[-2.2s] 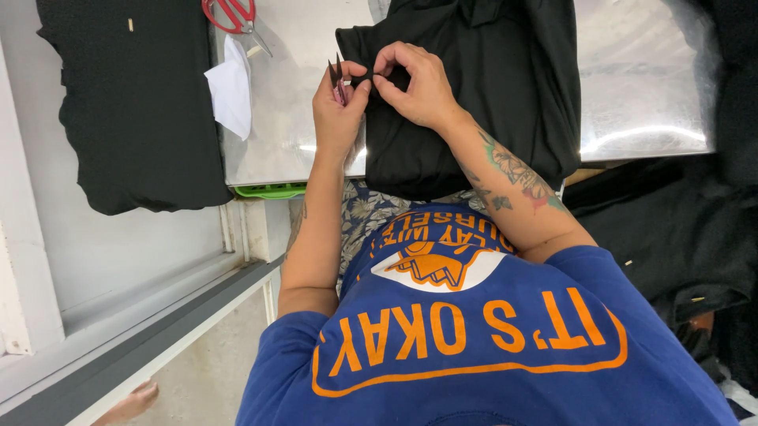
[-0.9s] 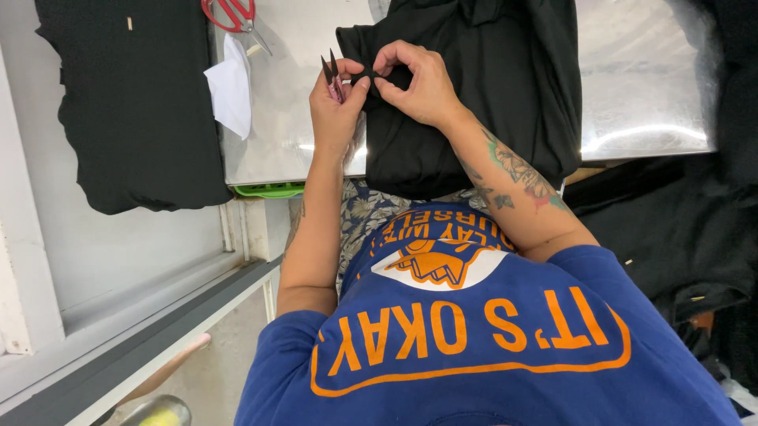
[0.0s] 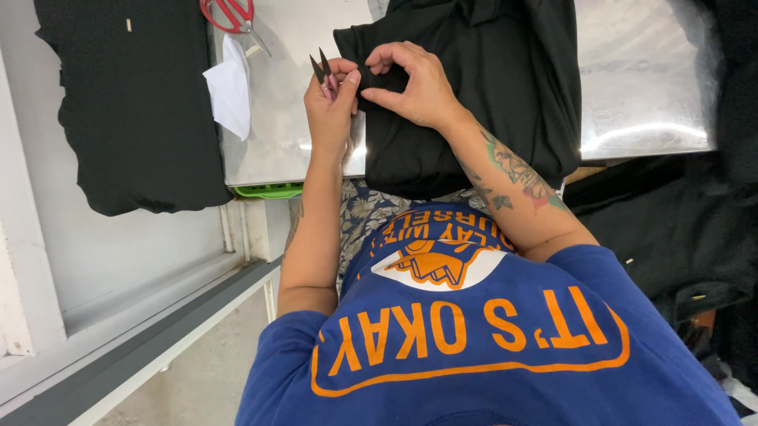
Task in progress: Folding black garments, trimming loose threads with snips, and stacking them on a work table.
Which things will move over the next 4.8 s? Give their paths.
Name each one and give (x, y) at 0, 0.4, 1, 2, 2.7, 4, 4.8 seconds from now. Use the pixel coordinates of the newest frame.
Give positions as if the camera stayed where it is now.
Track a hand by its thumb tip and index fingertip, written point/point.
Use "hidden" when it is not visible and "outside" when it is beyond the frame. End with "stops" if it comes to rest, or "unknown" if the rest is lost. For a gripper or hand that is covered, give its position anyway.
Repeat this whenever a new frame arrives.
pink thread snips: (327, 78) (327, 78) (346, 86) stops
left hand: (355, 73)/(353, 68) (353, 75)/(352, 68) (362, 78)/(364, 72) (361, 78)/(365, 80) (361, 82)/(364, 84) (360, 78)/(364, 76) (357, 85)/(360, 86)
right hand: (365, 90)/(370, 66) (373, 81)/(374, 73) (378, 74)/(378, 70) stops

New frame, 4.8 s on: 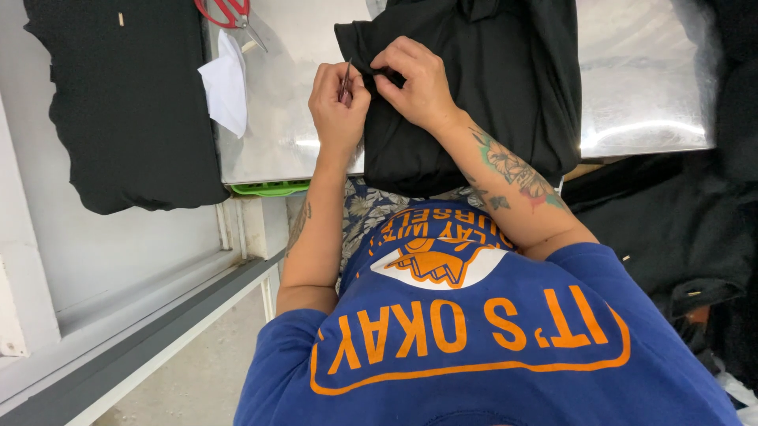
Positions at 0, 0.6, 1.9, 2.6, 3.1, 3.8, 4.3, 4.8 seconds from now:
left hand: (356, 82)/(359, 83) (370, 78)/(363, 47) (367, 77)/(360, 49) (365, 74)/(350, 48) (365, 75)/(364, 68) (363, 76)/(362, 69) (359, 88)/(360, 79) (361, 79)/(362, 71)

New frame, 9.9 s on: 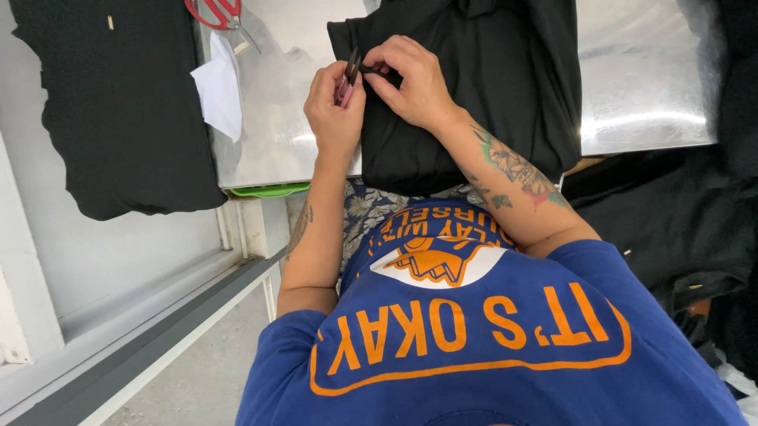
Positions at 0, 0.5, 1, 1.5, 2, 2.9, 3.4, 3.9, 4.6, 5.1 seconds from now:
black T-shirt: (480, 91) (480, 91) (481, 92) (483, 91) (446, 120) (470, 57) (480, 75) (476, 72) (482, 112) (479, 72)
pink thread snips: (348, 79) (347, 80) (348, 81) (345, 81) (289, 48) (291, 69) stops
left hand: (355, 78)/(353, 70) (352, 87)/(349, 76) (354, 83)/(352, 73) (357, 74)/(354, 76) (331, 74)/(296, 48) unknown
right hand: (369, 70)/(367, 66) (369, 70)/(367, 66) (367, 71)/(365, 66) (365, 67)/(368, 69) (426, 49)/(425, 55) (476, 106)/(494, 92) (485, 118)/(504, 99) (481, 126)/(495, 110) (489, 149)/(461, 148) outside

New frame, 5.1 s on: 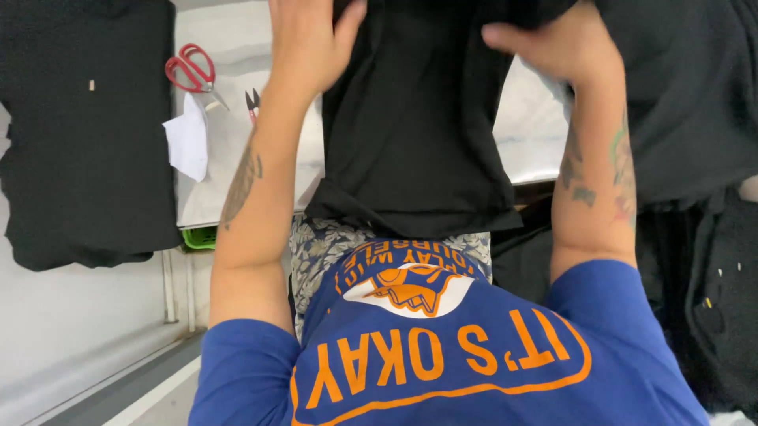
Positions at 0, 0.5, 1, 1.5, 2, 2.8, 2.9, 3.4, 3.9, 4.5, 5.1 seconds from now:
black T-shirt: (415, 118) (419, 99) (427, 70) (439, 68) (422, 73) (416, 86) (415, 79) (417, 79) (408, 73) (420, 92) (419, 131)
left hand: (358, 27)/outside (345, 95)/(351, 62) (363, 154)/(361, 122) (412, 185)/(408, 148) (344, 165)/(341, 143) (326, 170)/(328, 131) (316, 166)/(318, 139) (314, 159)/(305, 129) (282, 137)/(273, 130) (349, 202)/(343, 153) (316, 141)/(303, 119)
right hand: (496, 48)/outside (502, 114)/(505, 82) (497, 156)/(532, 122) (504, 170)/(515, 147) (502, 169)/(512, 149) (507, 161)/(511, 145) (508, 160)/(512, 144) (508, 160)/(513, 143) (505, 158)/(510, 140) (520, 162)/(540, 141) (489, 168)/(520, 147)

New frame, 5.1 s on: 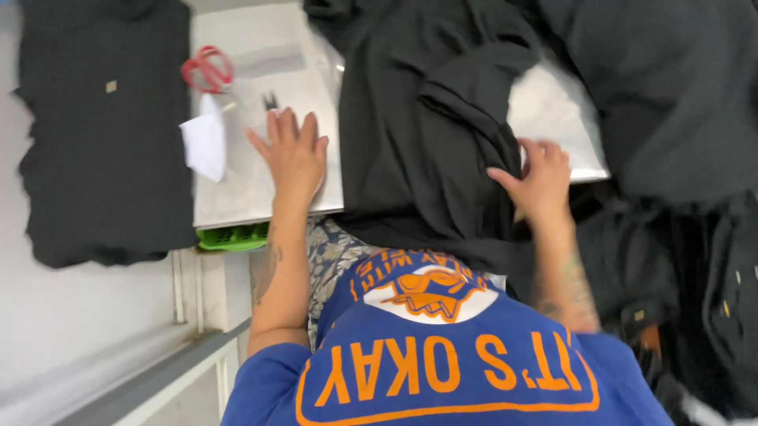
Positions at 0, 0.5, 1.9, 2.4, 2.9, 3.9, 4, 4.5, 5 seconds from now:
black T-shirt: (426, 130) (404, 106) (464, 158) (449, 138) (436, 121) (402, 120) (416, 113) (424, 110) (429, 108)
left hand: (324, 140)/(311, 118) (446, 192)/(435, 163) (272, 94)/(268, 85) unknown
right hand: (497, 167)/(528, 146) (446, 182)/(432, 169) (655, 105)/(659, 92) unknown

